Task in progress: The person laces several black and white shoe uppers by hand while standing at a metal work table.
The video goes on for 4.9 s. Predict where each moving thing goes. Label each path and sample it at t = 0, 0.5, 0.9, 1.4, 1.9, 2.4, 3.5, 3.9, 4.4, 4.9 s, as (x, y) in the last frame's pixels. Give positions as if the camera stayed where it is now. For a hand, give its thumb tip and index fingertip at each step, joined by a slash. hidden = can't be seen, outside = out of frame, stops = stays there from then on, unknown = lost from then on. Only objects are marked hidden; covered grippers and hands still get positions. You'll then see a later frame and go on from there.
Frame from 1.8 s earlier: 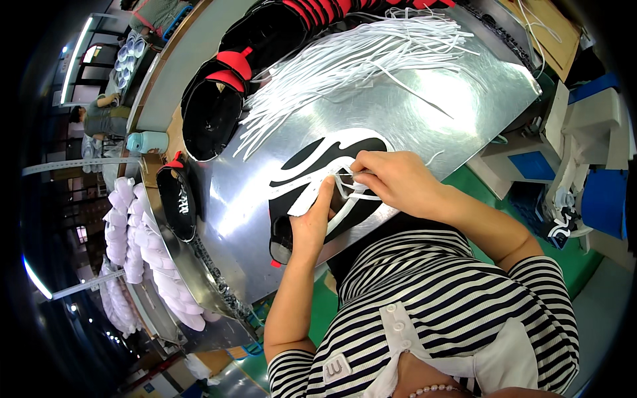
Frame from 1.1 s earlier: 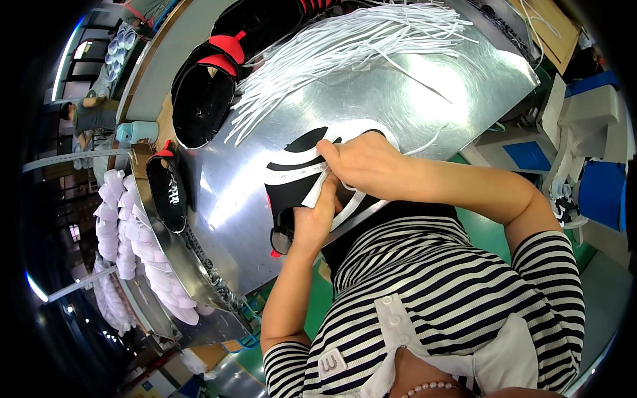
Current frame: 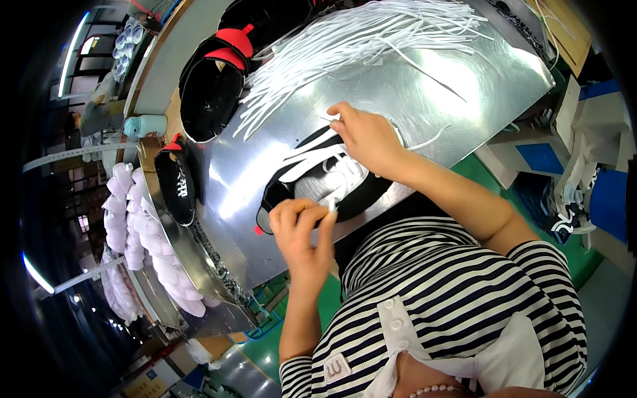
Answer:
black and white shoe upper: (323, 177) (331, 174) (327, 174) (323, 173) (324, 173) (335, 179) (333, 194) (337, 197) (333, 202) (332, 195)
white shoelace: (344, 171) (348, 172) (334, 165) (343, 154) (345, 154) (351, 170) (359, 202) (355, 195) (353, 199) (350, 200)
small lacing hook tool: (331, 117) (338, 136) (344, 154) (363, 184) (354, 183) (360, 191) (356, 187) (360, 148) (346, 169) (354, 184)
left hand: (327, 219)/(321, 217) (347, 213)/(341, 212) (344, 196)/(335, 199) (339, 188)/(328, 185) (342, 188)/(330, 186) (340, 202)/(334, 199) (350, 223)/(350, 219) (354, 218)/(351, 217) (340, 191)/(313, 177) (336, 191)/(313, 181)
right hand: (333, 126)/(334, 114) (358, 189)/(346, 197) (326, 169)/(320, 159) (362, 187)/(369, 182) (360, 186)/(365, 183) (368, 195)/(371, 183) (359, 200)/(354, 188) (342, 152)/(332, 138) (339, 183)/(335, 176) (354, 192)/(355, 179)

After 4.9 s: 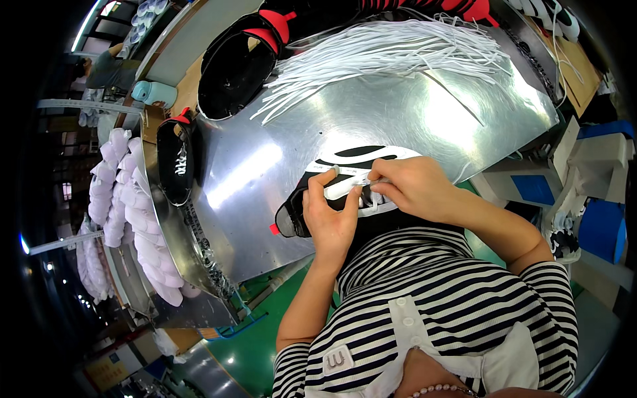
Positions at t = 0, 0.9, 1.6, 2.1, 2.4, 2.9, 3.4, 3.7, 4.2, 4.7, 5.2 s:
black and white shoe upper: (348, 191) (355, 186) (340, 162) (356, 154) (354, 155) (349, 167) (348, 167) (354, 165) (358, 170) (341, 181) (355, 178)
white shoelace: (370, 197) (376, 183) (359, 160) (375, 160) (375, 164) (372, 160) (371, 149) (372, 149) (380, 173) (362, 187) (393, 178)
small lacing hook tool: (376, 182) (391, 163) (396, 170) (400, 175) (405, 207) (385, 145) (405, 154) (395, 181) (406, 184) (400, 170) (392, 156)
left hand: (354, 188)/(333, 174) (343, 193)/(330, 169) (351, 174)/(338, 166) (373, 182)/(365, 176) (360, 177)/(353, 167) (366, 185)/(359, 170) (368, 176)/(355, 172) (369, 177)/(353, 174) (373, 188)/(364, 187) (361, 195)/(360, 193) (369, 200)/(365, 196)
right hand: (376, 189)/(378, 177) (383, 167)/(382, 157) (415, 243)/(408, 238) (383, 192)/(384, 190) (390, 218)/(385, 211) (373, 149)/(376, 141) (393, 162)/(397, 145) (393, 185)/(398, 179) (408, 187)/(411, 175) (377, 184)/(373, 172) outside

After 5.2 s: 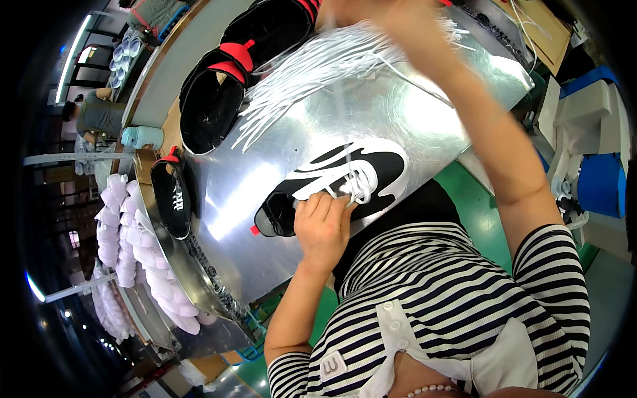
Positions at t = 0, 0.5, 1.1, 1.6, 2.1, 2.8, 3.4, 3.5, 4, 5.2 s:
black and white shoe upper: (333, 187) (329, 195) (328, 193) (329, 191) (336, 193) (336, 173) (334, 179) (333, 180) (331, 179) (329, 198)
white shoelace: (355, 182) (347, 183) (351, 189) (344, 194) (354, 187) (346, 173) (339, 173) (339, 170) (339, 170) (350, 184)
small lacing hook tool: (363, 160) (351, 147) (353, 169) (358, 160) (363, 152) (366, 169) (368, 184) (363, 177) (371, 195) (365, 130)
left hand: (351, 206)/(346, 203) (324, 184)/(298, 168) (337, 185)/(312, 176) (330, 189)/(312, 171) (339, 198)/(314, 167) (318, 169)/(314, 158) (334, 209)/(324, 200) (339, 206)/(327, 197) (340, 198)/(326, 193) (324, 254)/(299, 250)
right hand: (344, 2)/outside (342, 167)/(338, 159) (353, 173)/(355, 166) (348, 179)/(345, 166) (358, 161)/(353, 150) (352, 220)/(346, 212) (349, 191)/(349, 188) (345, 186)/(346, 185) (365, 199)/(369, 192) (357, 140)/(356, 125)

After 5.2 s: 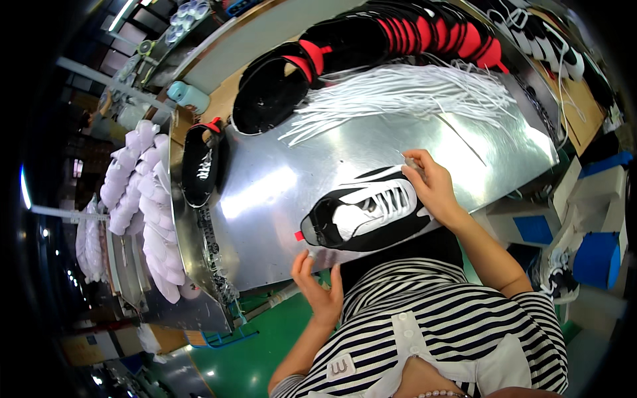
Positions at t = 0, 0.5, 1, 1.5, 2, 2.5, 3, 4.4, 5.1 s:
black and white shoe upper: (368, 211) (190, 191) (207, 157) stops
black and white shoe upper: (270, 96) (270, 96) (270, 96) (279, 94) (294, 205) (291, 196) (294, 213) (314, 208) (310, 212)
white shoelace: (388, 204) (269, 171) (209, 156) (208, 163) stops
white shoelace: hidden hidden hidden hidden (310, 219) (330, 214) (344, 212) (351, 219) (341, 228)
small lacing hook tool: (411, 162) (356, 160) (350, 144) (346, 200) (339, 194) (335, 190) (346, 181) hidden (375, 171)
left hand: (339, 262)/(319, 251) (212, 206)/(203, 196) (242, 126)/(226, 125) (258, 125)/(245, 126) (376, 199)/(372, 179) (275, 207)/(268, 196) (302, 184)/(323, 197) (335, 196)/(343, 195) (315, 202)/(331, 206)
right hand: (402, 169)/(404, 156) (350, 165)/(346, 158) (349, 149)/(351, 145) (341, 217)/(331, 211) (284, 288)/(266, 275) (322, 196)/(321, 196) (331, 184)/(332, 188) (358, 198)/(358, 188) (362, 188)/(366, 159)

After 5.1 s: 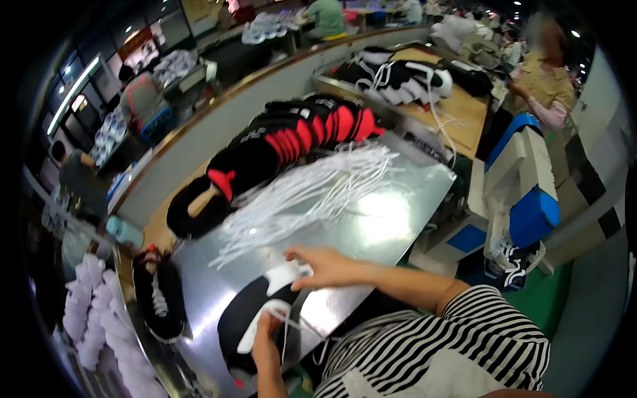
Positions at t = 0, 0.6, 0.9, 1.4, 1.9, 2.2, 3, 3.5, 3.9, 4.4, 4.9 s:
black and white shoe upper: (261, 318) (267, 294) (247, 278) (285, 302) (283, 307) (283, 304) (283, 306) (278, 312) (287, 308) (291, 307) (295, 297)
white shoelace: (294, 323) (297, 297) (285, 291) (331, 291) (311, 288) (295, 278) (316, 287) (320, 312) (318, 311) (322, 311) (237, 340)
small lacing hook tool: (302, 269) (314, 281) (335, 312) (334, 273) (299, 264) (315, 292) (355, 271) (320, 261) (330, 262) (333, 260) (338, 246)
left hand: (263, 310)/(278, 308) (286, 313)/(278, 308) (254, 305)/(248, 299) (296, 318)/(289, 313) (304, 296)/(298, 300) (302, 294)/(294, 300) (301, 317)/(301, 311) (295, 313)/(305, 313) (290, 307)/(291, 306) (292, 308)/(292, 308) (148, 383)/(146, 385)
right hand: (297, 286)/(291, 261) (300, 293)/(303, 291) (328, 326)/(336, 321) (322, 287)/(318, 282) (288, 275)/(286, 269) (319, 293)/(320, 290) (344, 283)/(342, 271) (313, 287)/(310, 260) (318, 277)/(321, 262) (320, 278)/(321, 264) (327, 259)/(326, 251)

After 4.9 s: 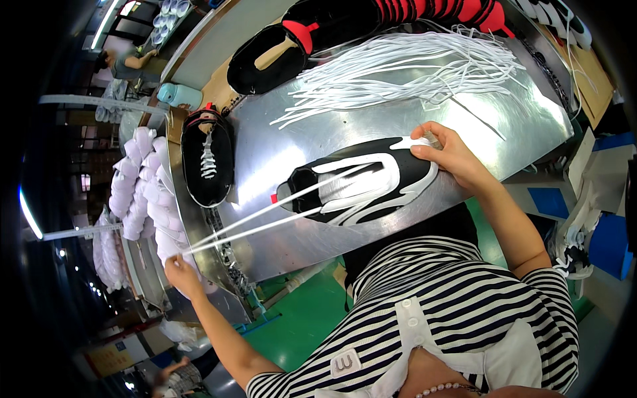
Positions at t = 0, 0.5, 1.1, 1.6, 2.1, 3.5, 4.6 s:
black and white shoe upper: (360, 182) (360, 174) (350, 173) (350, 173) (350, 173) (354, 177) (350, 193)
white shoelace: (284, 211) (361, 197) (344, 196) (369, 183) (367, 182) (379, 184) (385, 192)
small lacing hook tool: (430, 138) (430, 133) (374, 189) (452, 152) (391, 162) (388, 172) (373, 152)
left hand: (178, 255)/(176, 257) (323, 188)/(320, 185) (320, 208)/(318, 205) (340, 188)/(339, 185) (338, 182)/(335, 183) (361, 172)/(359, 175) (362, 182)/(358, 168)
right hand: (412, 150)/(413, 139) (417, 140)/(422, 126) (364, 202)/(368, 192) (430, 167)/(423, 152) (371, 165)/(371, 164) (375, 179)/(385, 162) (376, 157)/(374, 150)

